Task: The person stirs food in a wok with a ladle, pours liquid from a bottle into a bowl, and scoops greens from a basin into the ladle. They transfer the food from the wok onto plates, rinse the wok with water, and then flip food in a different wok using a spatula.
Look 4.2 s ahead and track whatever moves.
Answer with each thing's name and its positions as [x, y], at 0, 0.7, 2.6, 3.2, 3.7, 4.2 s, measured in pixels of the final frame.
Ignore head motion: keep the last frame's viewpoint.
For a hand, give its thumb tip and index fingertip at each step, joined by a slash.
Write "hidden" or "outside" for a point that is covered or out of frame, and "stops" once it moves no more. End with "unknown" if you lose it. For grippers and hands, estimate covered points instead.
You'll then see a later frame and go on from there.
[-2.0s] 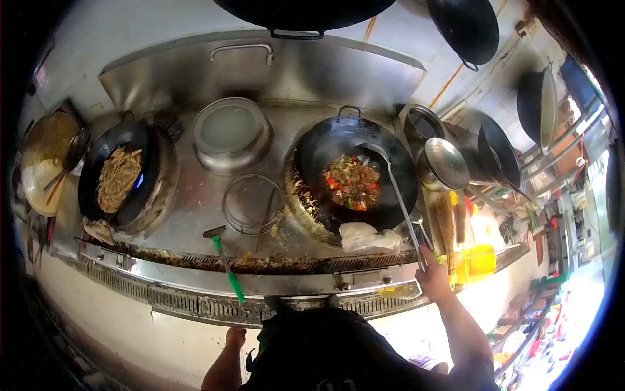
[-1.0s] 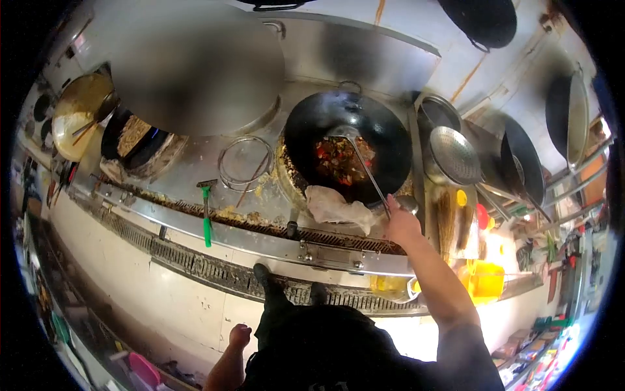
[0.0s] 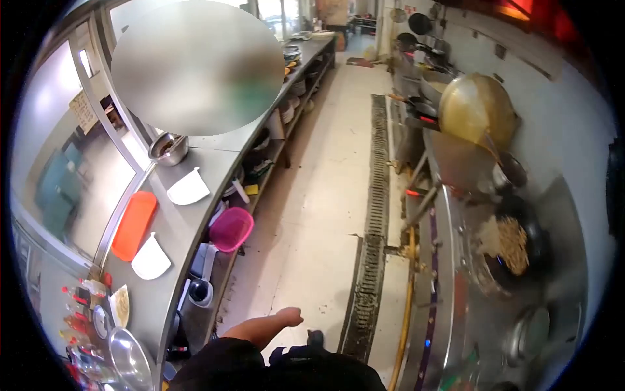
small bottle of tan seasoning: hidden hidden [262, 33] [346, 46] [358, 111] [357, 210]

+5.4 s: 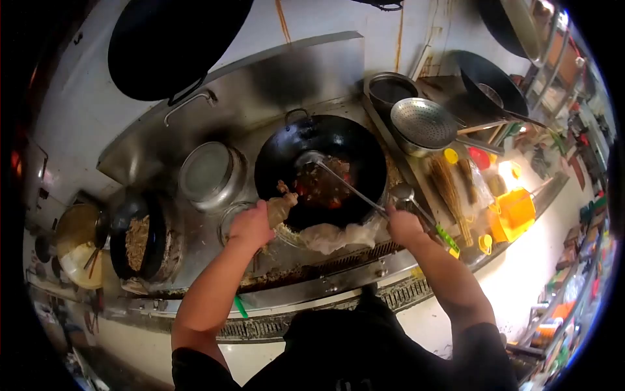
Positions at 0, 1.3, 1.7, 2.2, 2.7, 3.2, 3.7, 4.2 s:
long steel ladle: [344, 183] [307, 184] [156, 346] [145, 375] [120, 375] [100, 361] [89, 355] [85, 363]
small bottle of tan seasoning: [277, 210] [243, 282] outside outside outside [109, 390] hidden hidden
left hand: [270, 233]/[260, 210] [256, 283]/[240, 272] outside outside outside [109, 388]/[109, 390] unknown
right hand: [392, 227]/[391, 210] [370, 267]/[364, 251] [239, 364]/[233, 356] [165, 378]/[165, 380] [124, 377]/[124, 379] [106, 364]/[106, 365] [90, 357]/[90, 357] [83, 368]/[83, 369]

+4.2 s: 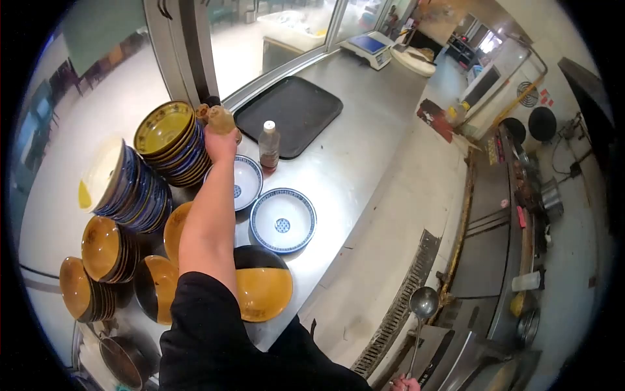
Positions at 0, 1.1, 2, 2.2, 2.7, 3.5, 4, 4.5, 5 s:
long steel ladle: [418, 332] outside hidden hidden hidden hidden hidden hidden hidden
left hand: [235, 128]/[218, 123] outside outside outside outside unknown
right hand: [412, 377]/[406, 389] outside unknown

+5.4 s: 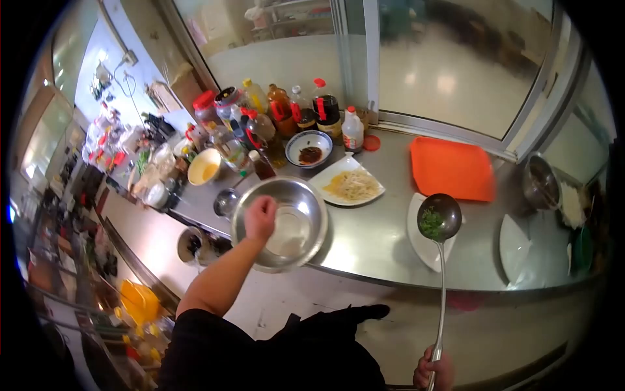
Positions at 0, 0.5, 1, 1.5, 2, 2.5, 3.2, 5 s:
long steel ladle: [443, 276] [342, 288] [287, 274] [239, 288] [223, 293] [218, 290] [217, 286] hidden
yellow oil bottle with red cap: [266, 139] [260, 134] [202, 105] [200, 215] [195, 231] [192, 229] [192, 225] hidden
handful of chopped greens: [432, 222] [393, 268] [364, 249] [304, 237] [282, 235] [277, 233] [275, 232] hidden
left hand: [273, 202]/[272, 203] [259, 139]/[258, 134] [213, 104]/[216, 98] [222, 217]/[222, 207] [221, 227]/[221, 218] [217, 226]/[218, 218] [216, 221]/[216, 213] unknown
right hand: [428, 363]/[428, 355] [287, 351]/[294, 350] [218, 328]/[227, 327] [187, 339]/[193, 335] [180, 342]/[187, 339] [177, 338]/[184, 335] [175, 334]/[182, 332] unknown

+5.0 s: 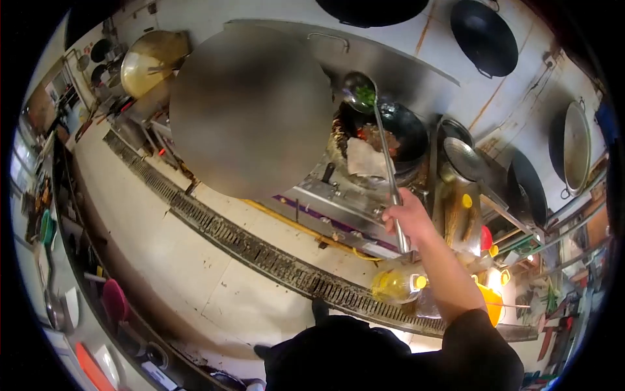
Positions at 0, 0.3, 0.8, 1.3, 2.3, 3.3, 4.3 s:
long steel ladle: hidden [404, 133] [401, 145] [412, 135] [407, 146] stops
off-white cloth: [367, 159] [367, 159] [367, 159] [381, 156] [365, 164] [356, 196] [366, 166]
stir-fried meat and peppers: [378, 140] [378, 140] [376, 131] [385, 125] [378, 136] [388, 129] [382, 134]

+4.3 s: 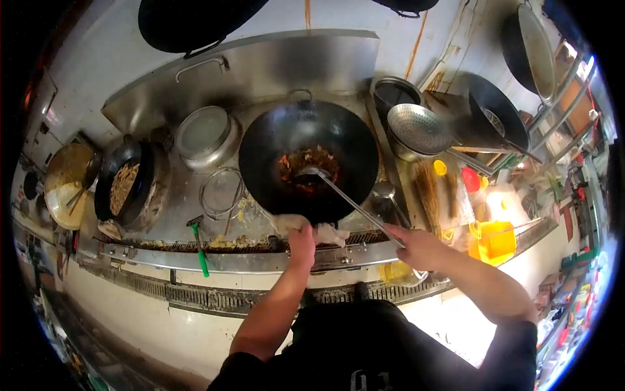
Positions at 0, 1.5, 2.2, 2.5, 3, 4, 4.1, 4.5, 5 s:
long steel ladle: [350, 200] [374, 176] [376, 177] [375, 169] [336, 166] outside outside outside hidden
black wok with loop handles: [309, 161] [306, 158] [306, 158] [306, 158] [303, 153] outside outside outside outside
off-white cloth: [308, 229] [303, 212] [303, 212] [303, 212] [307, 208] outside outside outside outside
stir-fried meat and peppers: [309, 168] [308, 166] [308, 166] [308, 166] [300, 163] outside outside outside outside
left hand: [305, 229]/[308, 236] [351, 274]/[354, 276] [356, 270]/[360, 269] [363, 270]/[367, 275] [313, 205]/[312, 205] outside outside outside outside
right hand: [405, 256]/[390, 227] [421, 234]/[414, 212] [425, 232]/[418, 211] [417, 221]/[411, 201] [359, 201]/[356, 197] outside outside outside unknown

